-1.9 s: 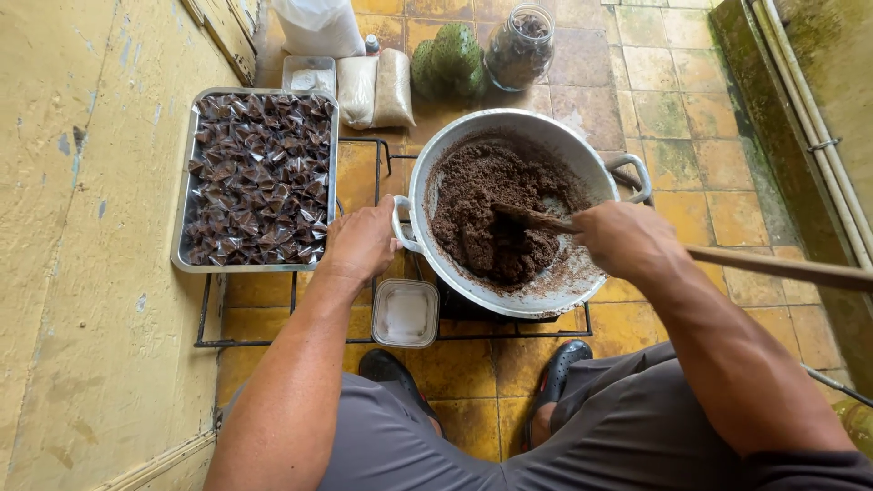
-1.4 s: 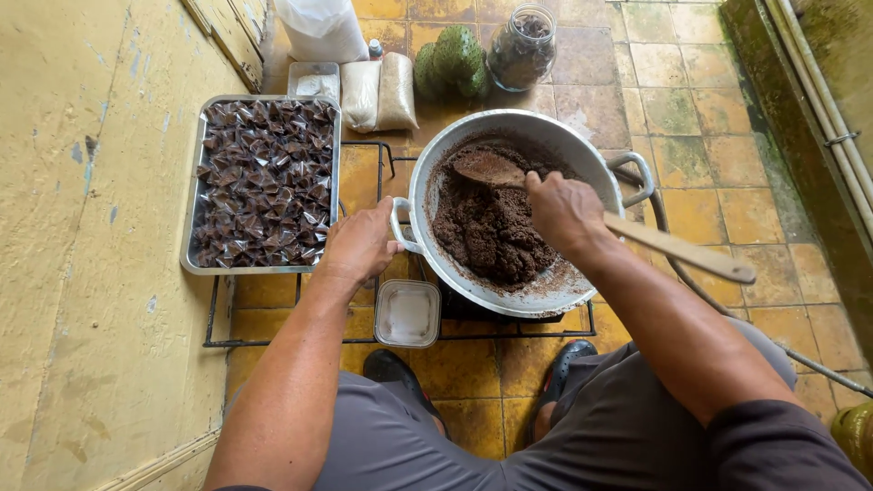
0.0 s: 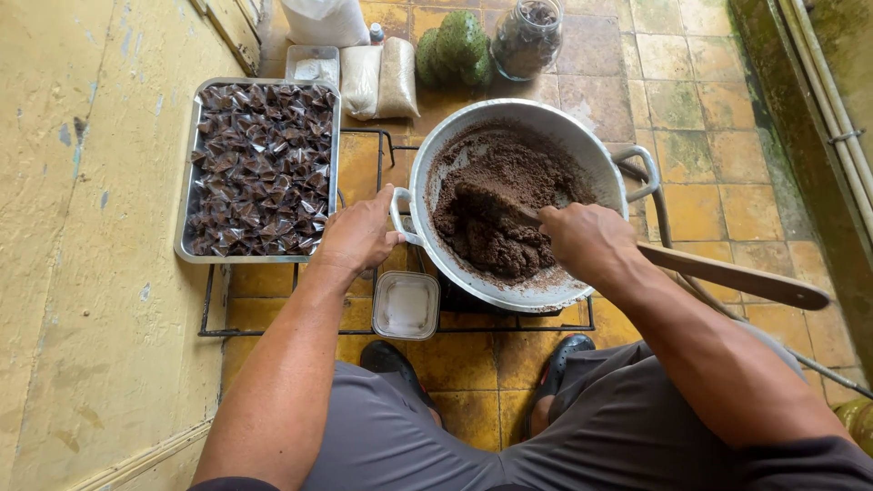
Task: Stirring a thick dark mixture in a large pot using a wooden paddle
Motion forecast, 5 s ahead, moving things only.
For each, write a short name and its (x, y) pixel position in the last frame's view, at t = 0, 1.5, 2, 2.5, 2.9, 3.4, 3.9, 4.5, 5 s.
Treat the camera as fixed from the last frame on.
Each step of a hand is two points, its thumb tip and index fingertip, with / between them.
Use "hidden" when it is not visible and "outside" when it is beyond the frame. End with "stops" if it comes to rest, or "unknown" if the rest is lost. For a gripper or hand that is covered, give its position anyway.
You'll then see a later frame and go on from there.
long wooden paddle: (641, 252) (646, 263) (689, 242) (679, 244) (640, 246) (657, 240) (671, 236) (669, 276) (662, 257)
right hand: (561, 227)/(554, 230) (552, 232)/(559, 244) (612, 213)/(608, 222) (594, 222)/(588, 230) (554, 217)/(556, 231) (571, 215)/(573, 224) (594, 217)/(578, 208) (614, 267)/(585, 265) (585, 231)/(578, 237)

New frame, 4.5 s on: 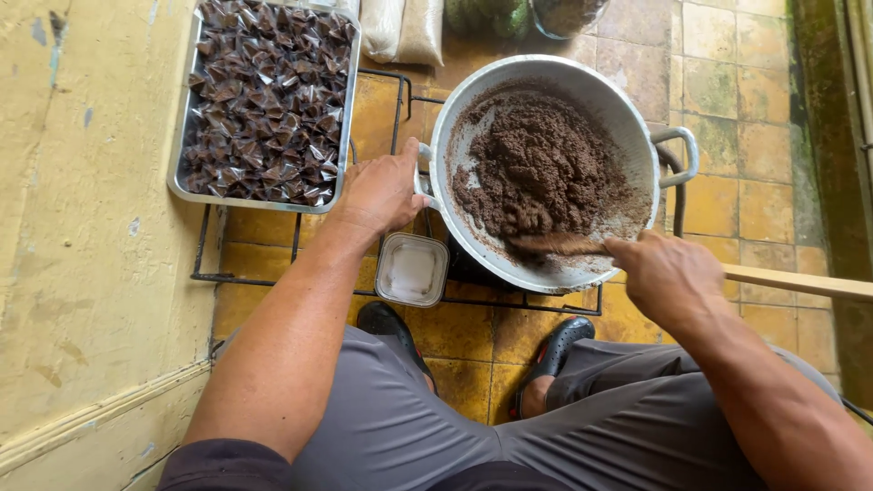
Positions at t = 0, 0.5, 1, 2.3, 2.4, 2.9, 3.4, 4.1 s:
long wooden paddle: (703, 269) (699, 247) (735, 248) (738, 209) (748, 211) (766, 256) (697, 238) (725, 218)
right hand: (644, 252)/(611, 246) (620, 210)/(610, 216) (650, 209)/(644, 214) (629, 177)/(645, 197) (634, 177)/(648, 196) (697, 250)/(695, 270) (617, 210)/(612, 213) (639, 181)/(646, 188)

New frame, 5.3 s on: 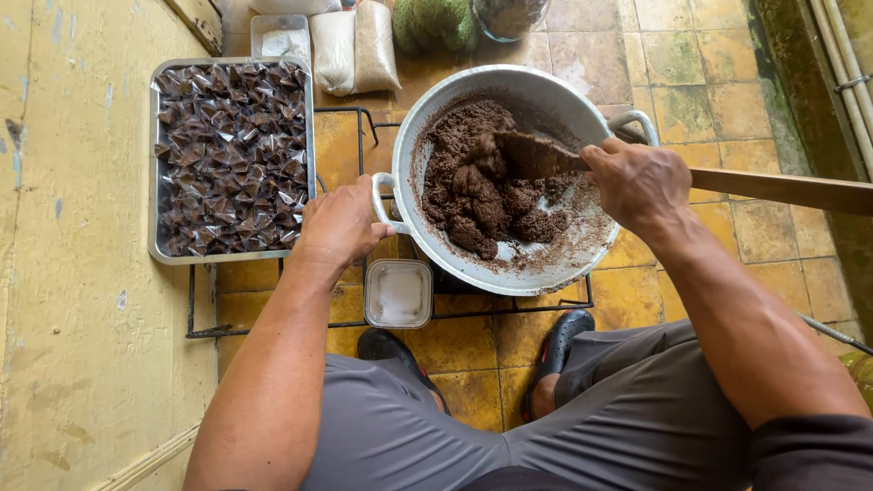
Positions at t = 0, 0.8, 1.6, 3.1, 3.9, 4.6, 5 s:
long wooden paddle: (696, 177) (701, 197) (685, 197) (720, 244) (708, 202) (706, 165) (670, 159)
left hand: (391, 229)/(366, 201) (393, 234)/(367, 172) (396, 235)/(365, 175) (396, 238)/(365, 193) (402, 244)/(371, 205) (379, 206)/(375, 217) (402, 237)/(372, 219)
right hand: (595, 169)/(595, 162) (606, 190)/(606, 180) (595, 180)/(602, 181) (630, 228)/(644, 239) (612, 183)/(599, 181) (637, 148)/(629, 134) (598, 141)/(590, 142)

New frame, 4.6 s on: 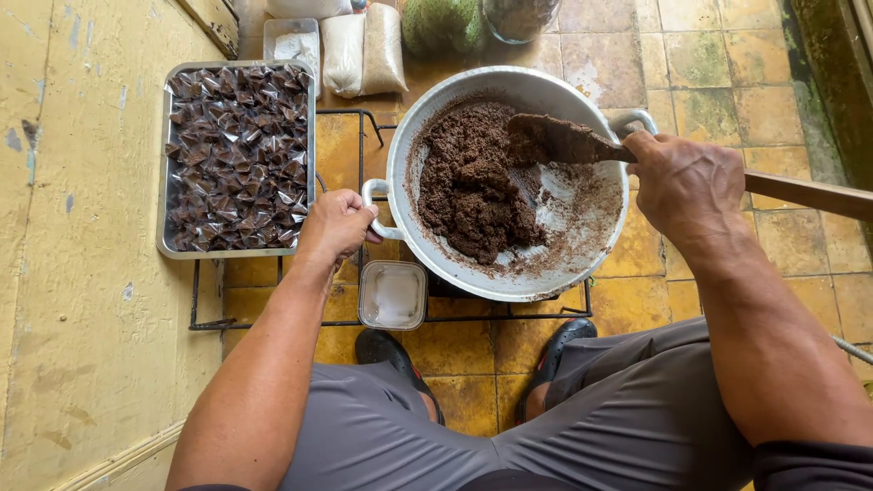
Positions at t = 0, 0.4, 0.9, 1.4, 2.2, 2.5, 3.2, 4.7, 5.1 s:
long wooden paddle: (709, 176) (675, 168) (703, 152) (670, 167) (725, 186) (700, 181) (662, 193) (609, 286) (633, 289)
left hand: (375, 210)/(370, 221) (395, 242)/(367, 222) (400, 246)/(368, 211) (398, 241)/(377, 204) (396, 242)/(366, 206) (394, 243)/(368, 211) (396, 231)/(368, 194) (392, 230)/(369, 183) (394, 246)/(354, 190)
right hand: (638, 157)/(630, 143) (600, 149)/(592, 150) (622, 139)/(611, 138) (586, 162)/(577, 165) (653, 172)/(672, 182) (605, 173)/(610, 170) (548, 199)/(553, 193) (554, 264)/(559, 267) (588, 246)/(584, 263)

